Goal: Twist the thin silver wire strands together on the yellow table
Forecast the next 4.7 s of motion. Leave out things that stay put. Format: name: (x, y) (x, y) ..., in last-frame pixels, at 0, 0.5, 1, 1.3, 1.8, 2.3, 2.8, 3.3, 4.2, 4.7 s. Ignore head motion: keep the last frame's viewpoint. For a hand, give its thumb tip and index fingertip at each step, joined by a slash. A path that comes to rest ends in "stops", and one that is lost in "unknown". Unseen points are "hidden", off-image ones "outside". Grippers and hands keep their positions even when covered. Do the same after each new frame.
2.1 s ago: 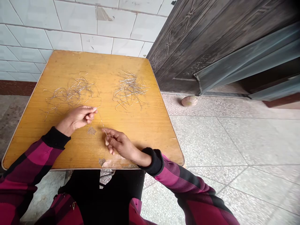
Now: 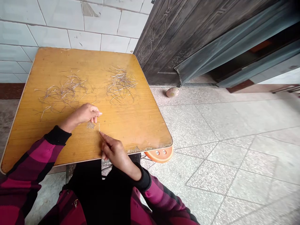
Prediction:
left hand: (101, 114)/(97, 120) (102, 117)/(97, 122) (102, 123)/(95, 129) (103, 124)/(101, 128) (90, 119)/(92, 121) (97, 151)/(94, 134) (97, 152)/(93, 135) (97, 152)/(92, 135) (90, 136)/(88, 145) (95, 137)/(91, 148)
right hand: (102, 145)/(99, 132) (101, 147)/(93, 138) (97, 140)/(88, 143) (96, 138)/(88, 139) (97, 134)/(95, 136) (97, 133)/(98, 136) (107, 130)/(105, 134) (108, 134)/(104, 128) (105, 132)/(103, 136) (105, 137)/(102, 134)

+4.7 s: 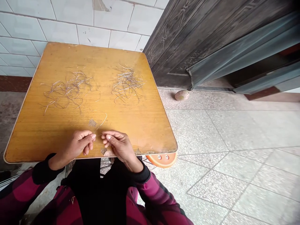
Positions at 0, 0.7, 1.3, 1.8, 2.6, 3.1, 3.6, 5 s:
thin silver wire strand: (102, 124) (102, 127) (104, 127) (108, 125) (123, 106) stops
left hand: (96, 135)/(91, 146) (95, 137)/(89, 149) (103, 131)/(99, 139) (101, 127)/(101, 121) (87, 111)/(88, 105) (82, 108)/(84, 106) (82, 109)/(85, 108) (86, 113)/(88, 111)
right hand: (106, 136)/(103, 133) (110, 135)/(104, 136) (127, 130)/(125, 127) (130, 134)/(129, 132) (128, 135)/(126, 132) (117, 132)/(116, 130) (118, 128)/(119, 131) (96, 96)/(97, 93)

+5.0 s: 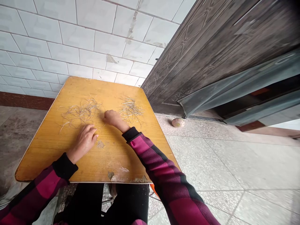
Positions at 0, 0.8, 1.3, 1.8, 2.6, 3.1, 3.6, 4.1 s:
thin silver wire strand: (101, 116) (111, 136) (111, 150) (116, 157) (114, 156) (112, 137) (115, 132) (112, 137)
left hand: (96, 134)/(98, 132) (98, 128)/(99, 131) (105, 142)/(103, 144) (107, 143)/(106, 147) (106, 144)/(105, 148) (108, 140)/(106, 144) (117, 156)/(114, 161) (107, 144)/(109, 144)
right hand: (105, 119)/(106, 117) (121, 139)/(117, 140) (118, 159)/(115, 157) (110, 145)/(108, 144) (109, 150)/(106, 146) (115, 146)/(114, 137) (113, 134)/(114, 131) (118, 145)/(114, 139)

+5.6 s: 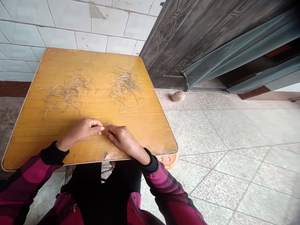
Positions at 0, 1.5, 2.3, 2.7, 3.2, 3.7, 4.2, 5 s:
thin silver wire strand: (105, 129) (103, 127) (98, 129) (96, 135) (94, 135) (99, 129) (104, 118) (109, 117)
left hand: (103, 128)/(101, 133) (97, 120)/(94, 128) (96, 119)/(93, 125) (97, 120)/(93, 127) (98, 126)/(96, 131) (98, 128)/(95, 133) (92, 116)/(90, 119) (98, 127)/(94, 136)
right hand: (109, 133)/(106, 135) (107, 134)/(103, 130) (104, 150)/(99, 139) (102, 152)/(96, 143) (102, 147)/(92, 147) unknown

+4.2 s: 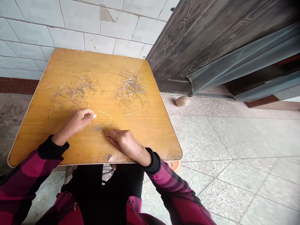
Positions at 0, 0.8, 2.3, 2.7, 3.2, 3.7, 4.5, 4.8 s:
thin silver wire strand: (110, 120) (114, 119) (115, 119) (119, 125) (114, 129) (112, 126) (116, 123) (119, 123)
left hand: (98, 117)/(95, 120) (103, 129)/(98, 137) (103, 130)/(96, 137) (105, 135)/(101, 141) (103, 138)/(101, 143) (103, 138)/(100, 139) (105, 134)/(103, 143) (105, 133)/(104, 139)
right hand: (108, 136)/(108, 138) (108, 138)/(102, 133) (128, 132)/(125, 134) (123, 121)/(122, 121) (112, 121)/(115, 126) (116, 121)/(114, 121) (115, 119)/(119, 121) (120, 118)/(121, 122)

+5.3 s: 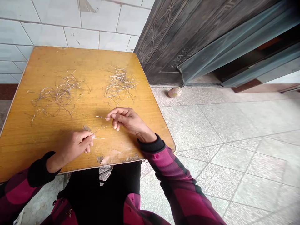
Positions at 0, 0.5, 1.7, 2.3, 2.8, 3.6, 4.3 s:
thin silver wire strand: (105, 124) (105, 127) (103, 120) (99, 124) (102, 122) stops
left hand: (93, 137)/(92, 145) (94, 137)/(96, 139) (90, 127)/(90, 131) (92, 132)/(92, 130) (89, 132)/(91, 132) (90, 134)/(96, 130) (92, 133)/(95, 127)
right hand: (111, 116)/(108, 117) (107, 118)/(110, 124) (104, 136)/(100, 135) (106, 136)/(105, 138) (117, 121)/(117, 122) (102, 124)/(103, 120) (110, 117)/(108, 111)

